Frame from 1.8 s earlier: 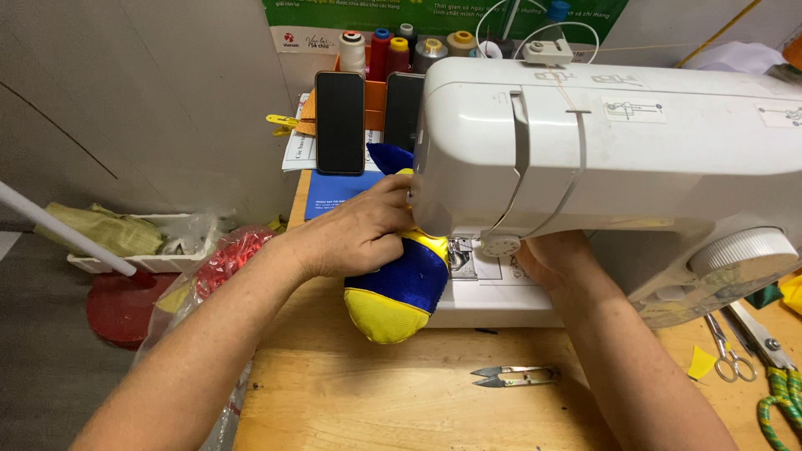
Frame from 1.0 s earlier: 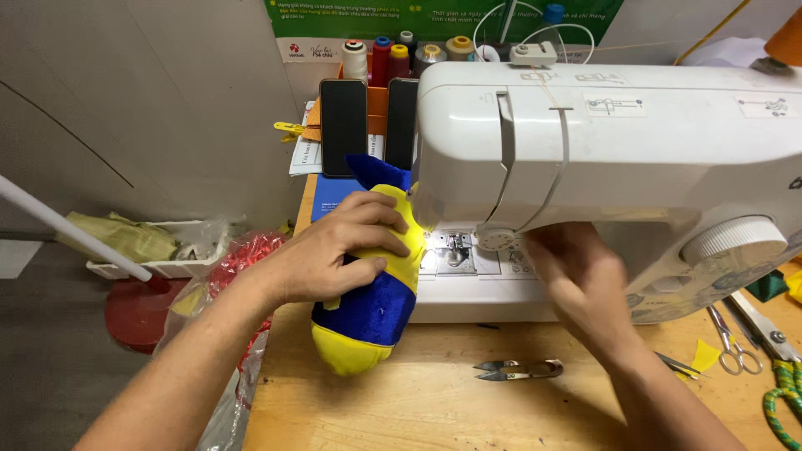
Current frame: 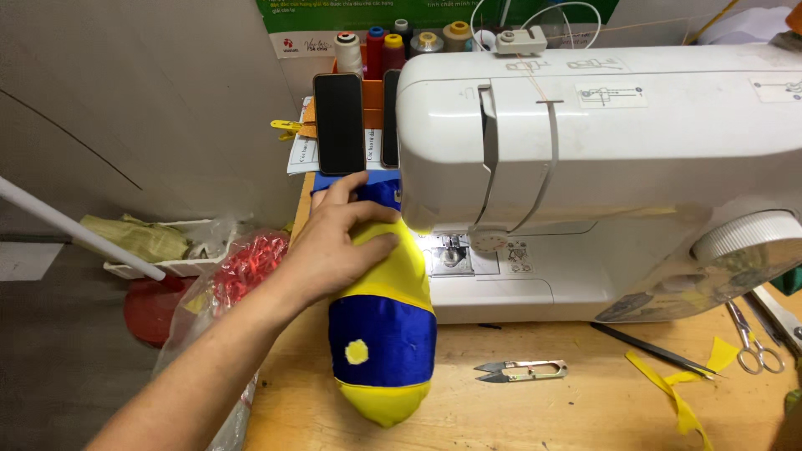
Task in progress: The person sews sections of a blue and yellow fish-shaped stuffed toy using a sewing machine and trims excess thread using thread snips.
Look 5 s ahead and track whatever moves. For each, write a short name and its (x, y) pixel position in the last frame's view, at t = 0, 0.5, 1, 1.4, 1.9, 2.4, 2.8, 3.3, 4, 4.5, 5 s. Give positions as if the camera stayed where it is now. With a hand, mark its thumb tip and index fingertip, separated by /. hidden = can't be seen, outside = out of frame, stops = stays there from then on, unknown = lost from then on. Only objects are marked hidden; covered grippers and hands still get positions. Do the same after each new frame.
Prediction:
blue and yellow stuffed fish toy: (380, 294) (390, 294) (389, 294) (391, 292) (403, 287) (416, 277) (422, 276) (409, 270) stops
left hand: (388, 239)/(395, 217) (396, 235)/(400, 222) (398, 244)/(402, 233) (405, 234)/(402, 230) (426, 233)/(430, 213) (411, 214)/(438, 189) (428, 222)/(440, 196) (421, 230)/(434, 212) (434, 222)/(451, 212) (432, 220)/(446, 214) (395, 202)/(435, 201)
right hand: (655, 354)/(664, 352) (445, 305)/(434, 300) (447, 293)/(446, 306) (454, 301)/(454, 316) (469, 301)/(464, 315) (471, 298)/(479, 300) (482, 313)/(469, 292) (469, 297)/(462, 298) (452, 297)/(437, 278) (454, 294)/(446, 288) (458, 294)/(449, 286)

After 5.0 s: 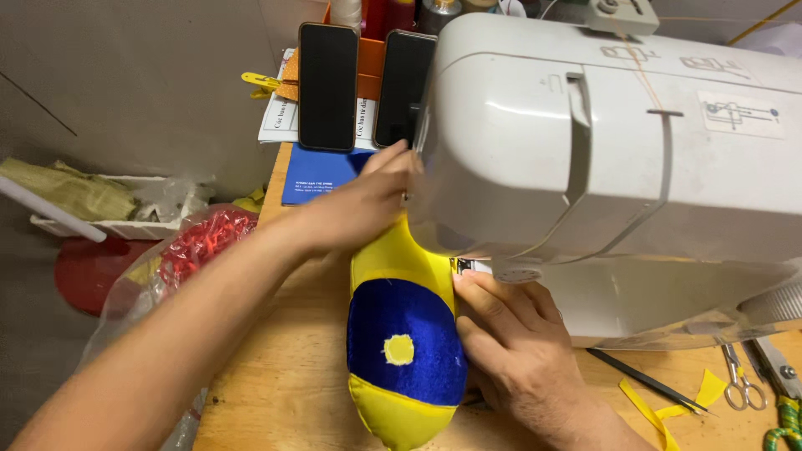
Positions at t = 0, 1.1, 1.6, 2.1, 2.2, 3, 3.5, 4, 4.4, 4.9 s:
blue and yellow stuffed fish toy: (401, 286) (417, 284) (413, 294) (418, 288) (418, 290) (416, 288) (416, 283) (414, 278) (415, 268) (418, 267)
left hand: (396, 202)/(443, 205) outside/(459, 306) (447, 447)/(459, 319) (439, 434)/(461, 324) (436, 432)/(462, 323) (429, 436)/(466, 313) (429, 410)/(460, 315) (430, 394)/(456, 306) (426, 394)/(447, 303) (423, 389)/(445, 305)
right hand: (468, 330)/(456, 315) (477, 344)/(472, 342) (537, 238)/(536, 237) (517, 265)/(537, 282) (508, 310)/(513, 308) (485, 347)/(478, 339) (475, 347)/(477, 345) (478, 335)/(476, 340) (477, 327)/(474, 337) (483, 321)/(467, 321)

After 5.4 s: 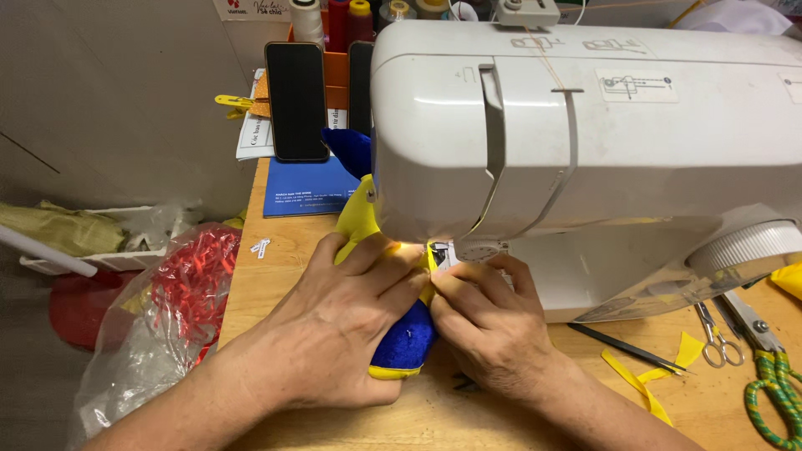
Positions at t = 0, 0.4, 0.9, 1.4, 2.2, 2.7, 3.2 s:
blue and yellow stuffed fish toy: (386, 257) (387, 251) (387, 243) (384, 233) (379, 214) (368, 210) (351, 216)
left hand: (403, 368)/(422, 283) (404, 362)/(418, 286) (401, 348)/(411, 281) (393, 338)/(419, 259) (380, 311)/(395, 261) (362, 296)/(386, 250) (361, 290)/(380, 228)
right hand: (453, 302)/(438, 300) (454, 298)/(441, 306) (452, 289)/(437, 296) (445, 289)/(425, 277) (428, 294)/(424, 271) (466, 291)/(460, 278) (499, 208)/(494, 185)

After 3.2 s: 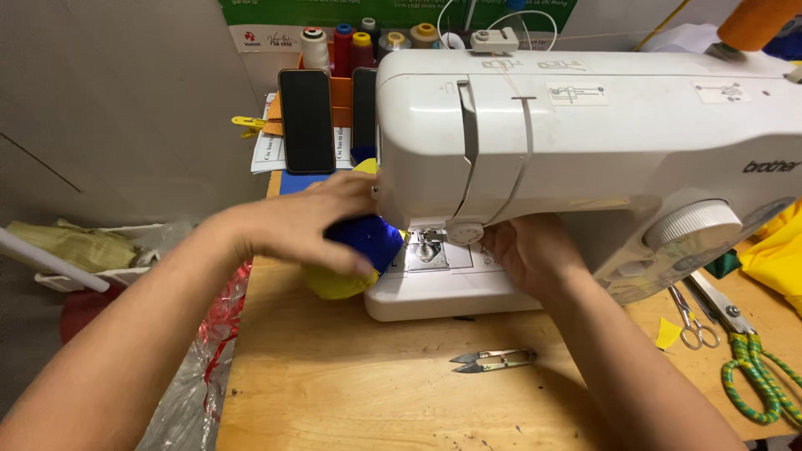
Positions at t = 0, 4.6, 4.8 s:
blue and yellow stuffed fish toy: (361, 207) (314, 402) (318, 404)
left hand: (371, 267)/(385, 220) (350, 385)/(344, 384) (349, 379)/(351, 379)

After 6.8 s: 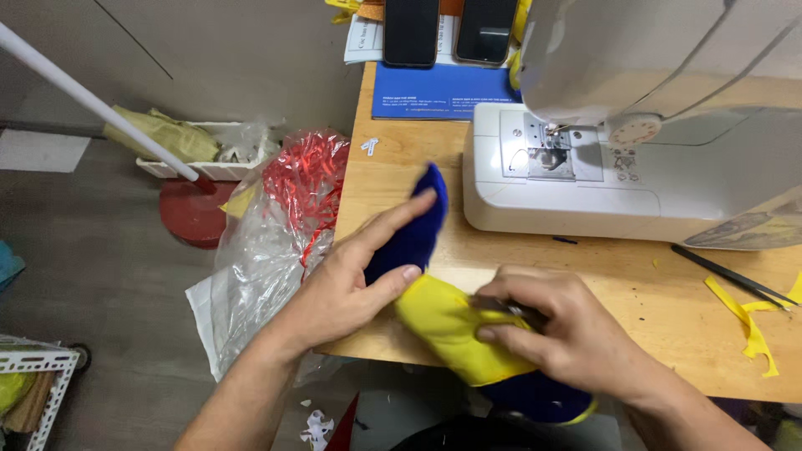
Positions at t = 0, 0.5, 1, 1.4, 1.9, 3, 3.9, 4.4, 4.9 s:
blue and yellow stuffed fish toy: (467, 328) (522, 357) (507, 348) (500, 339) (519, 359) (504, 345) (498, 332) (495, 329) (487, 318)
metal thread snips: (511, 309) (570, 319) (572, 309) (583, 292) (580, 297) (576, 293) (538, 276) (532, 271) (574, 302)
left hand: (415, 269)/(424, 191) (467, 288)/(460, 211) (462, 268)/(451, 193) (450, 261)/(430, 181) (517, 309)/(517, 273) (525, 286)/(514, 294) (499, 260)/(504, 271) (500, 255)/(508, 264) (417, 208)/(421, 216)
right hand: (477, 334)/(472, 310) (516, 342)/(512, 319) (528, 322)/(526, 315) (551, 317)/(527, 291) (541, 305)/(538, 315) (583, 305)/(539, 281) (522, 278)/(501, 287) (497, 274)/(492, 278) (581, 255)/(559, 261)

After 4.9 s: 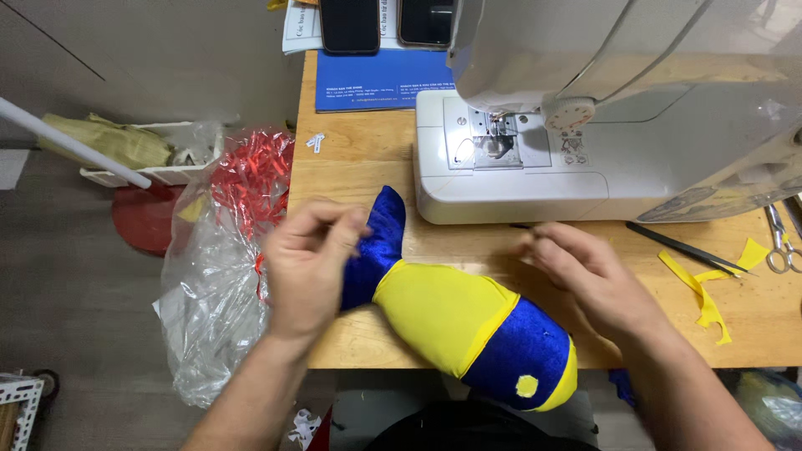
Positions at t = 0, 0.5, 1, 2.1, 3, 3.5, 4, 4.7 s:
blue and yellow stuffed fish toy: (445, 317) (452, 320) (445, 309) (429, 287) (435, 286) (436, 294) (460, 312) (458, 329)
metal thread snips: (524, 298) (570, 329) hidden (618, 303) (584, 294) (605, 271) (663, 286) (663, 286)
left hand: (356, 213)/(362, 221) (442, 377)/(465, 268) (428, 378)/(452, 247) (451, 294)/(456, 253) (447, 353)/(452, 250) (432, 349)/(454, 256) (477, 362)/(492, 263) (478, 328)/(482, 294)
right hand: (534, 245)/(514, 252) (540, 419)/(528, 292) (529, 395)/(519, 275) (561, 303)/(564, 282) (536, 334)/(539, 248) (592, 280)/(591, 242) (607, 331)/(658, 263) (610, 322)/(596, 333)

